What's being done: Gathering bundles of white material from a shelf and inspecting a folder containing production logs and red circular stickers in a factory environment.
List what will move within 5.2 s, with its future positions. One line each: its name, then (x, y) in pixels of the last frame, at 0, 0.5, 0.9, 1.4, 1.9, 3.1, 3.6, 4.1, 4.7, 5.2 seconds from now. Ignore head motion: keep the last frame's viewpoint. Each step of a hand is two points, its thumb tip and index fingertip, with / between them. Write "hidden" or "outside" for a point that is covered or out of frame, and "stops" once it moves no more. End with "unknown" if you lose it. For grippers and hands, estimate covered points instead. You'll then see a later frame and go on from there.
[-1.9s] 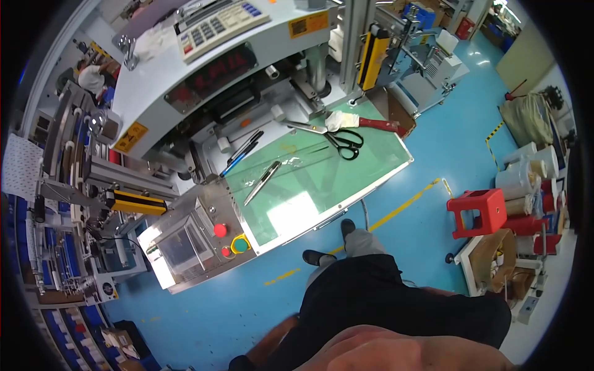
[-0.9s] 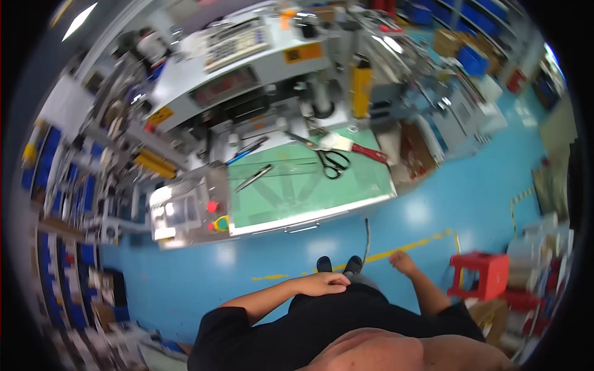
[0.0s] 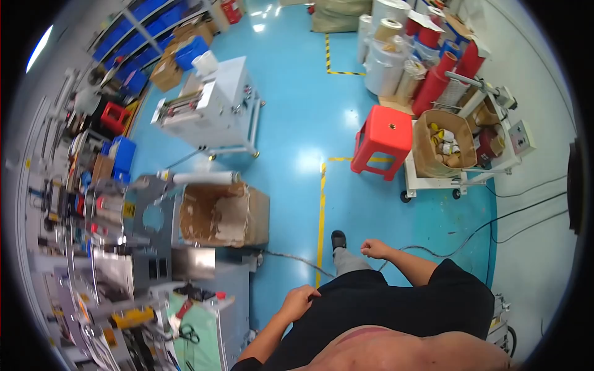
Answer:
left hand: (312, 298)/(315, 291) (313, 213)/(307, 216) (303, 146)/(298, 149) (278, 76)/(275, 80) (272, 55)/(270, 57) outside/(250, 1) outside unknown
right hand: (361, 251)/(363, 250) (373, 193)/(375, 194) (374, 150)/(376, 153) (359, 87)/(361, 89) (330, 34)/(330, 35) (292, 3)/(293, 4) outside outside outside outside

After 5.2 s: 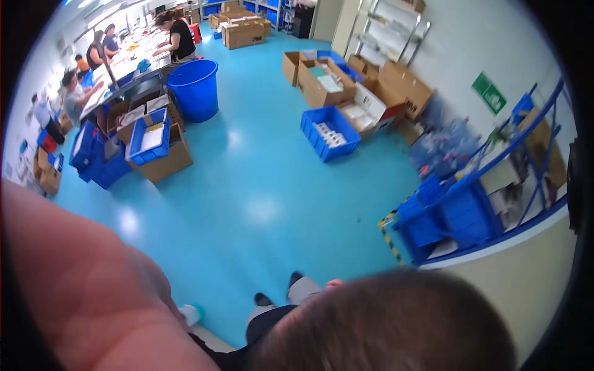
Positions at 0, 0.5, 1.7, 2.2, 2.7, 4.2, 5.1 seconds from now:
right hand: (335, 280)/(334, 278) (345, 224)/(345, 225) (384, 136)/(382, 139) (400, 120)/(400, 121) (390, 116)/(389, 118) (322, 96)/(322, 98) (335, 72)/(335, 73)

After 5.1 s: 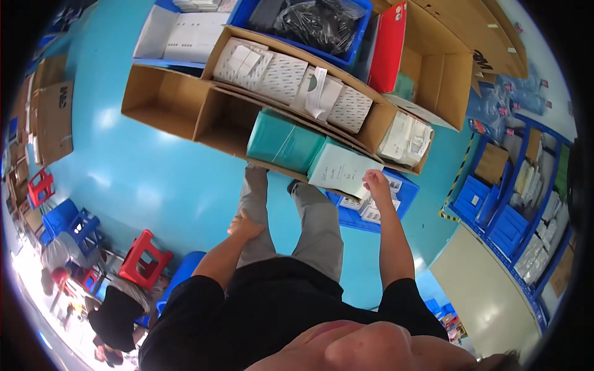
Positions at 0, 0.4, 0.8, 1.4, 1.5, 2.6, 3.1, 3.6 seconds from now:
left hand: (264, 225)/(241, 210) (256, 198)/(234, 183) (253, 194)/(235, 181) (253, 193)/(238, 180) (253, 194)/(238, 181) (255, 194)/(241, 182) (252, 193)/(240, 183) (248, 191)/(237, 180)
right hand: (366, 173)/(366, 172) (357, 120)/(361, 119) (354, 118)/(363, 118) (328, 103)/(333, 104) (328, 104)/(334, 105) (278, 79)/(282, 75) (260, 75)/(264, 76) (253, 65)/(259, 64)

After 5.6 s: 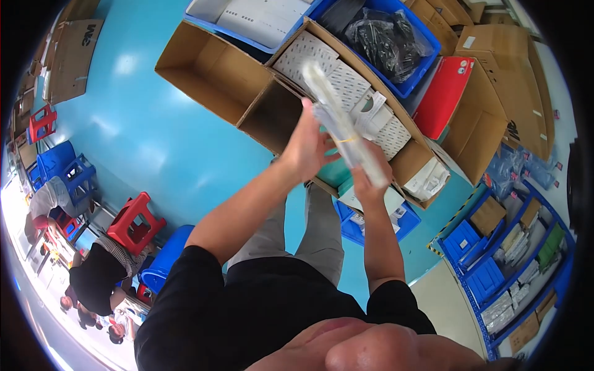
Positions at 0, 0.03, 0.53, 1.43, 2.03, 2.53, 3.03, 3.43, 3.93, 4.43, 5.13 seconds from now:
rubber-banded bundle of 3M sheets with small white stack on top: (343, 125) (351, 125) (352, 121) (313, 69) stops
bundle of white sheets with blue 3M print: (391, 136) (391, 136) (391, 136) (391, 136) (391, 136) (394, 138) (399, 143) (428, 172) (439, 214) (449, 231) (449, 222)
left hand: (313, 106)/(340, 115) (316, 109)/(340, 121) (288, 207)/(278, 196) (276, 215)/(267, 197) unknown
right hand: (355, 158)/(359, 145) (359, 160)/(364, 145) (371, 138)/(370, 129) (353, 106)/(351, 103) (379, 140)/(383, 142) (389, 143)/(389, 143) (392, 144)/(394, 142) (408, 187)/(417, 185) (416, 226)/(418, 230) (430, 235)/(431, 237) (435, 227)/(439, 202)

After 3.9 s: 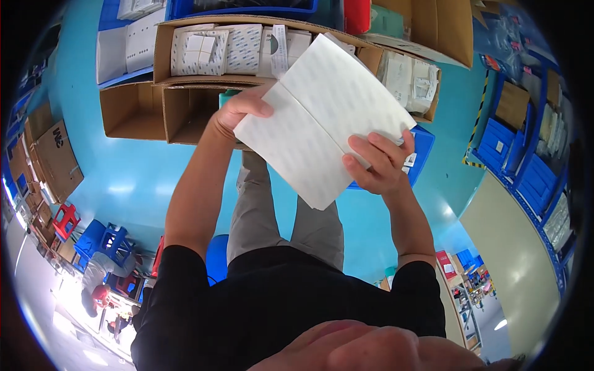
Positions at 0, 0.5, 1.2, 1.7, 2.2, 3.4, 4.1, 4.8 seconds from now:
bundle of white sheets with blue 3M print: (322, 121) (310, 153) (221, 144) (168, 151) (280, 168) (306, 146) (335, 66) (329, 62)
left hand: (264, 104)/(302, 89) (255, 118)/(296, 90) (261, 157)/(219, 93) (228, 158)/(185, 97) (267, 162)/(258, 154) (253, 152)/(264, 152) (257, 216)/(242, 210) (252, 212)/(242, 206)
right hand: (354, 153)/(351, 160) (365, 161)/(359, 166) (335, 146)/(349, 99) (317, 159)/(340, 92) (305, 180)/(310, 164) (323, 161)/(328, 144) (342, 65)/(345, 61) (347, 76)/(350, 75)

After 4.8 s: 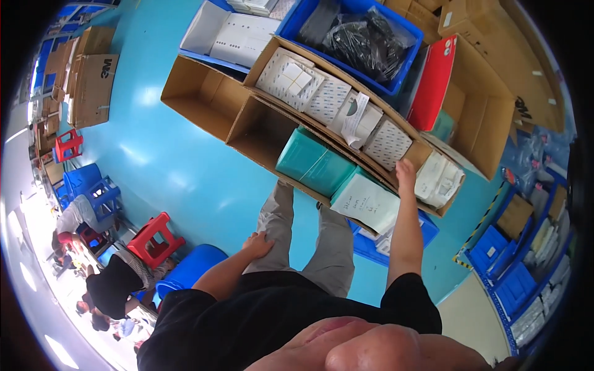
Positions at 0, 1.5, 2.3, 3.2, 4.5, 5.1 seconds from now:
right hand: (397, 162)/(399, 161) (358, 232)/(357, 224) (266, 183)/(269, 177) (215, 185)/(217, 181) (218, 207)/(220, 200) (224, 200)/(226, 193)

